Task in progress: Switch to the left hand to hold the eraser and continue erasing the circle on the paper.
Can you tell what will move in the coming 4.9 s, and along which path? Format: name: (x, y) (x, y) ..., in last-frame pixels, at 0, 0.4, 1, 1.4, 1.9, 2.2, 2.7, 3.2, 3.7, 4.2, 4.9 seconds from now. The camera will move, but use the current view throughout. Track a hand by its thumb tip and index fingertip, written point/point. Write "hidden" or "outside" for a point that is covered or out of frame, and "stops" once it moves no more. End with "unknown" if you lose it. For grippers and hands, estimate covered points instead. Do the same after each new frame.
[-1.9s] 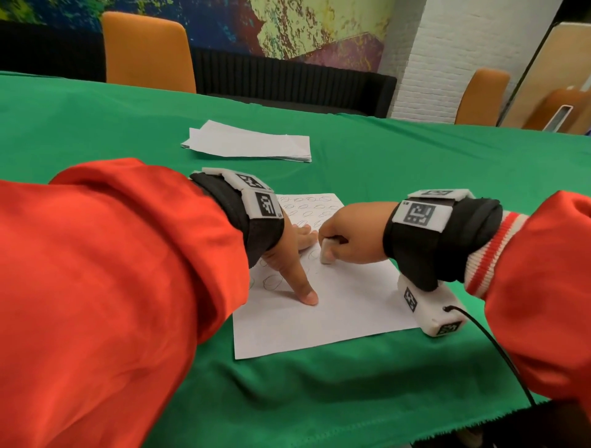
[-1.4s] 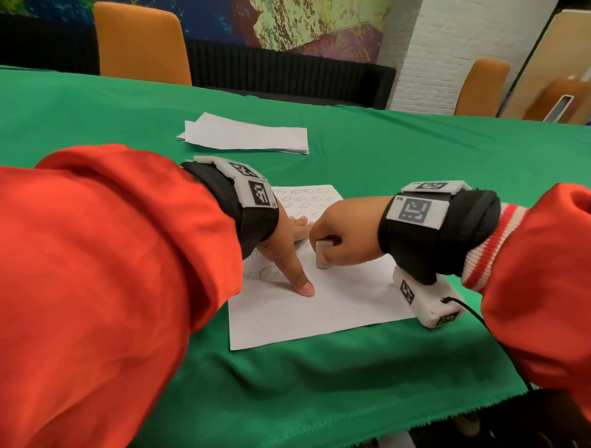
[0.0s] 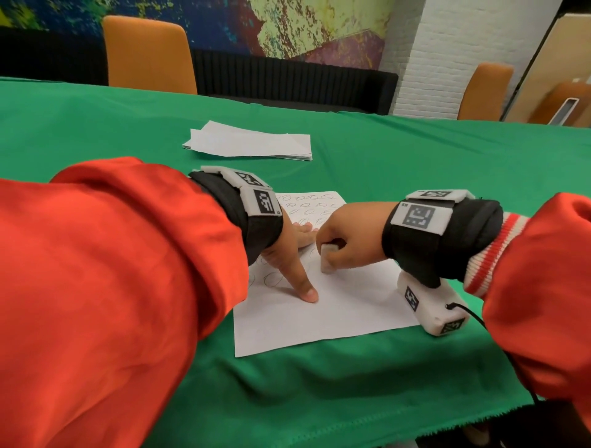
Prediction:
white eraser: (328, 259) (329, 251) (331, 251) (327, 251) (328, 251) (329, 250) (304, 251) (304, 253) (296, 264) (306, 250) (303, 256)
left hand: (315, 294)/(322, 228) (315, 292)/(320, 225) (316, 292)/(317, 226) (315, 290)/(315, 231) (288, 286)/(296, 233) (286, 289)/(293, 234) (284, 287)/(293, 234) stops
right hand: (321, 255)/(339, 258) (320, 249)/(332, 254) (320, 254)/(333, 252) (322, 248)/(335, 248) (326, 241)/(332, 248) (326, 246)/(325, 251) (298, 245)/(301, 247) (292, 257)/(301, 250) (287, 268)/(293, 261) (295, 257)/(303, 250) (296, 263)/(305, 254)

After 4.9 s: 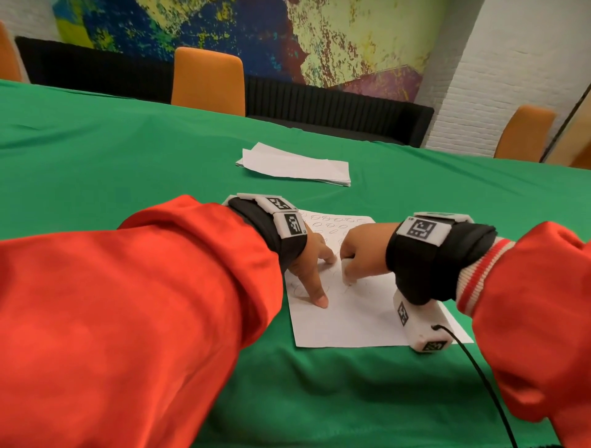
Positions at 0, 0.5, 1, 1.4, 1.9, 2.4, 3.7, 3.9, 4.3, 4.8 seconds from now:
white eraser: (347, 272) (340, 279) (344, 280) (343, 284) (352, 275) (351, 277) (349, 271) (345, 276) (354, 272) (348, 288)
right hand: (340, 278)/(351, 270) (334, 286)/(343, 280) (338, 283)/(348, 279) (340, 289)/(351, 285) (346, 278)/(358, 276) (347, 281)/(359, 278) (345, 272)/(355, 270) (343, 278)/(355, 274) (349, 274)/(362, 272) (345, 290)/(360, 284)

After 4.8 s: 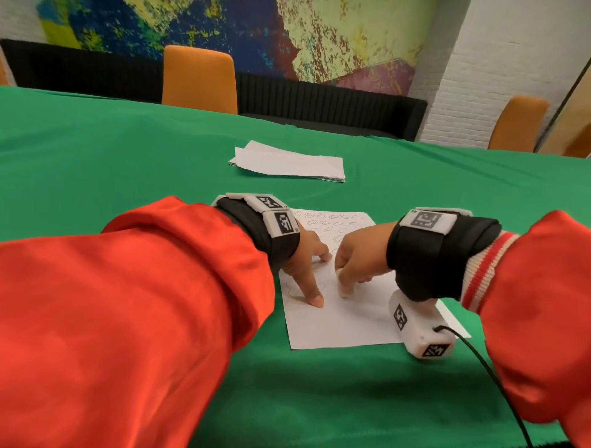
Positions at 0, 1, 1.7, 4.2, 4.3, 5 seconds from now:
white eraser: (344, 285) (348, 268) (319, 288) (304, 279) (308, 277) (312, 278)
left hand: (325, 297)/(330, 250) (300, 297)/(314, 243) (309, 296)/(309, 252) unknown
right hand: (342, 288)/(356, 281) (344, 266)/(356, 263) (317, 284)/(323, 290) (295, 283)/(303, 281) (301, 278)/(310, 279) (307, 279)/(314, 284)

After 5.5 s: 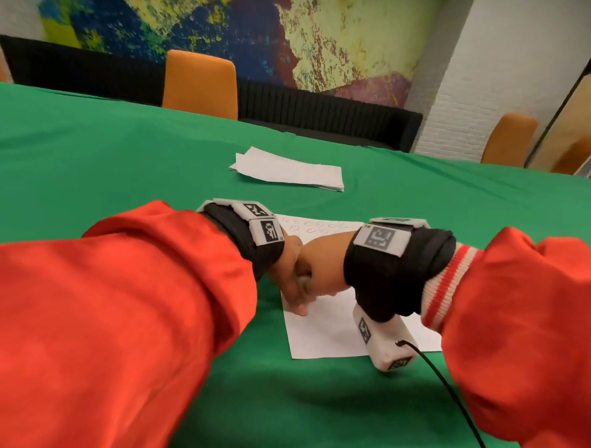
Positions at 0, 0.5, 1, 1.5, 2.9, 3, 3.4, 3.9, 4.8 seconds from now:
white eraser: (305, 288) (321, 281) (332, 286) (377, 228) (333, 265) (352, 266) (411, 249) (454, 266) (351, 242)
right hand: (301, 290)/(310, 291) (312, 287)/(322, 285) (328, 283)/(334, 290) (372, 227)/(362, 233) (328, 265)/(320, 270) (350, 267)/(340, 269) (401, 249)/(387, 239) (448, 264)/(428, 256) (341, 242)/(346, 246)

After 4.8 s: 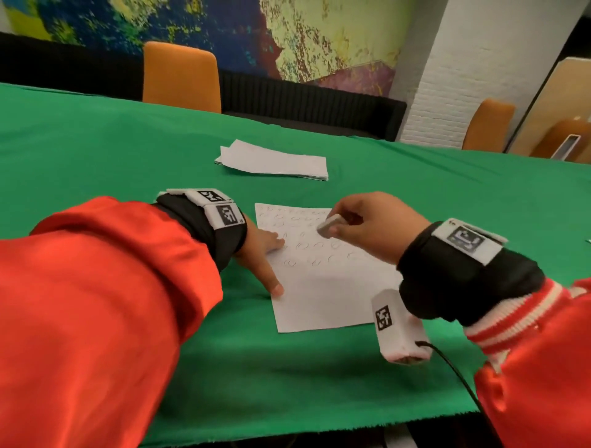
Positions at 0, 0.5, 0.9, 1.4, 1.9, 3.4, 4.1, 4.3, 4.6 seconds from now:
white eraser: (330, 224) (297, 261) (299, 264) (310, 275) (305, 261) (311, 231) (285, 255) stops
left hand: (283, 282)/(282, 232) (287, 289)/(291, 244) (286, 291)/(288, 237) (283, 291)/(285, 235) (285, 290)/(287, 236) (285, 274)/(284, 233) (284, 279)/(281, 247) stops
right hand: (321, 224)/(325, 228) (292, 250)/(285, 258) (295, 253)/(289, 263) (304, 268)/(300, 275) (297, 261)/(293, 261) (308, 226)/(302, 229) (282, 241)/(270, 239) (282, 245)/(273, 246) (279, 247)/(275, 251)

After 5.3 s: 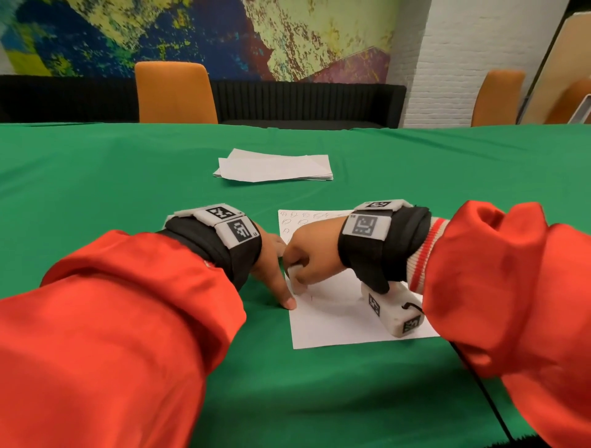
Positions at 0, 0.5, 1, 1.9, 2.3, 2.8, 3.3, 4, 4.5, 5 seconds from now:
white eraser: (296, 280) (293, 278) (294, 284) (305, 270) (305, 274) (302, 269) (299, 273) (307, 271) (306, 284) (302, 285)
right hand: (290, 276)/(302, 278) (287, 275)/(294, 274) (290, 283)/(298, 282) (297, 271)/(306, 271) (299, 281)/(307, 277) (297, 272)/(304, 272) (296, 272)/(306, 274) (303, 273)/(314, 274) (303, 282)/(315, 283) (297, 287)/(304, 287)

